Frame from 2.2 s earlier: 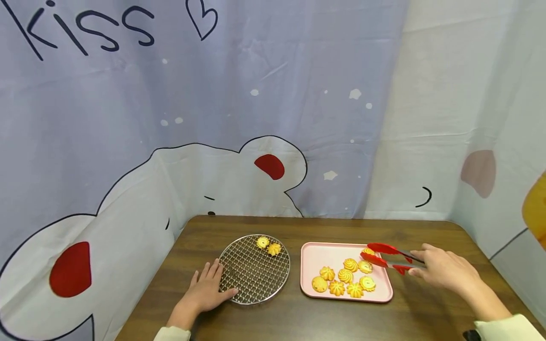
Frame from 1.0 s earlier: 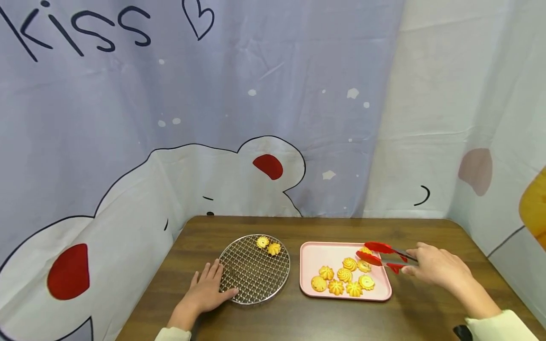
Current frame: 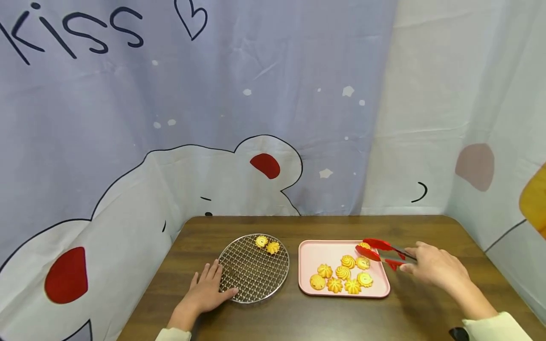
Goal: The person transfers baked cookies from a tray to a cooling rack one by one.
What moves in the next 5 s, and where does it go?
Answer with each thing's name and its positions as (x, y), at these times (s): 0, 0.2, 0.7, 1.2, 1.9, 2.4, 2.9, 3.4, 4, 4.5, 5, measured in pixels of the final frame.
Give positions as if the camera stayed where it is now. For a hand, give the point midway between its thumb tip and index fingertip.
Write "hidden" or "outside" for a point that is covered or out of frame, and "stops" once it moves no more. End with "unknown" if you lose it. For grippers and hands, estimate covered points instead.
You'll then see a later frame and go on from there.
red-tipped metal tongs: (395, 256) (396, 255) (395, 258) (383, 258) (365, 254) (347, 252) (329, 253) (316, 255) (309, 257) stops
golden swirl cookie: (364, 247) (365, 246) (363, 249) (352, 248) (334, 246) (317, 246) (299, 248) (287, 252) (281, 255) stops
right hand: (396, 257) (399, 258) (397, 260) (386, 260) (368, 257) (350, 256) (334, 256) (319, 257) (311, 261) stops

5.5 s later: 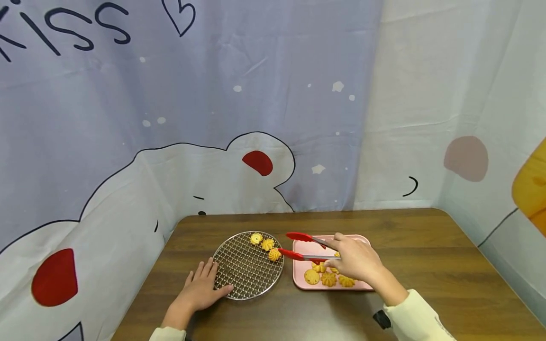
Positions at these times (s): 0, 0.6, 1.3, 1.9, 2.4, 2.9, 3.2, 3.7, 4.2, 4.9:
red-tipped metal tongs: (317, 249) (338, 251) (363, 253) (381, 257) (389, 261) stops
right hand: (320, 251) (341, 255) (369, 256) (386, 263) (393, 265) (394, 264) stops

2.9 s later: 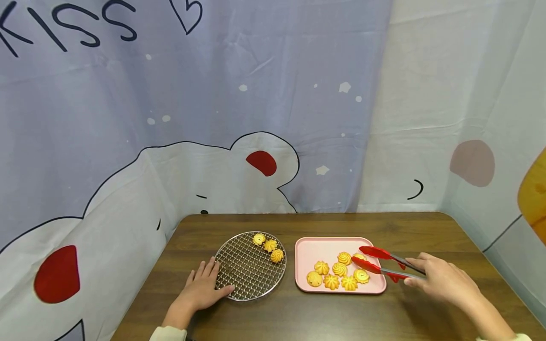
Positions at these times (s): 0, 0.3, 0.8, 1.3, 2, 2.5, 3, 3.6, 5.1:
red-tipped metal tongs: (393, 265) (393, 263) (394, 264) (392, 264) (392, 263) (385, 259) (376, 258) (361, 256) (323, 251)
golden swirl cookie: (359, 259) (359, 259) (359, 259) (359, 258) (359, 257) (351, 254) (342, 252) (328, 250) (291, 247)
right hand: (398, 268) (397, 266) (398, 265) (396, 265) (397, 265) (391, 263) (381, 263) (365, 259) (327, 250)

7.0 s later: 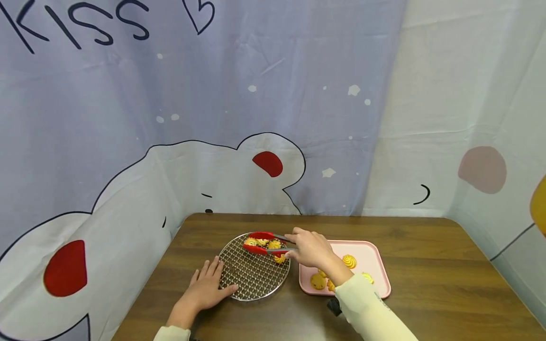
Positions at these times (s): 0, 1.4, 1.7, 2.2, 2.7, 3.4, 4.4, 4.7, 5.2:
red-tipped metal tongs: (277, 245) (272, 243) (275, 243) (285, 243) (297, 247) (323, 249) (358, 258) (369, 262) (384, 274)
right hand: (281, 245) (275, 244) (279, 243) (289, 243) (303, 248) (328, 251) (364, 262) (375, 267) (392, 279)

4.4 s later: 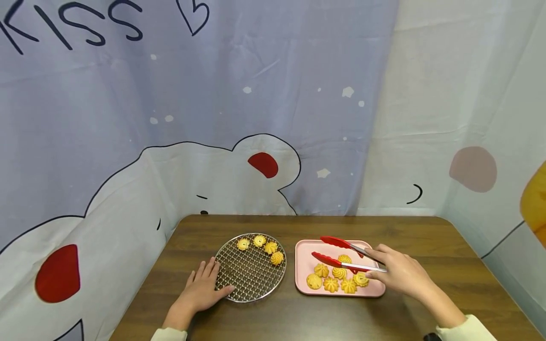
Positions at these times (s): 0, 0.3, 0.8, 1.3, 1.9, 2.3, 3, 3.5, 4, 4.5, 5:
red-tipped metal tongs: (353, 258) (364, 261) (379, 273) (393, 281) (402, 289) (404, 287) (402, 284) (404, 283) (395, 277) (376, 273) (356, 270)
pale yellow swirl cookie: (361, 279) (361, 279) (361, 279) (361, 279) (361, 279) (361, 279) (361, 278) (361, 276) (353, 269) (334, 267) (314, 264)
right hand: (359, 262) (370, 266) (386, 278) (400, 287) (410, 293) (411, 291) (409, 287) (409, 286) (401, 281) (381, 275) (361, 269)

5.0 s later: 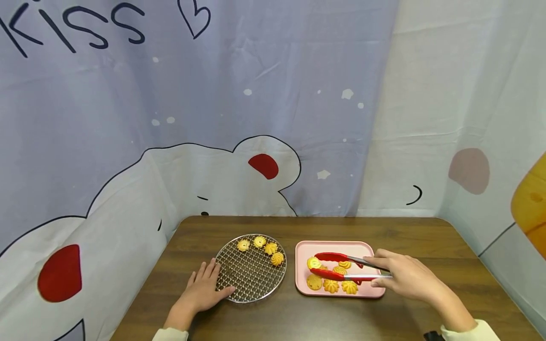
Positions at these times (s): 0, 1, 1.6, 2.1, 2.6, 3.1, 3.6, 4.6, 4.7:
red-tipped metal tongs: (356, 270) (324, 263) (307, 258) (291, 254) (283, 253) (282, 253) (283, 251) (325, 249) (329, 250)
pale yellow swirl cookie: (314, 264) (286, 260) (271, 257) (257, 254) (251, 254) stops
right hand: (361, 269) (331, 263) (314, 260) (295, 254) (286, 253) (284, 253) (287, 251) (331, 250) (335, 251)

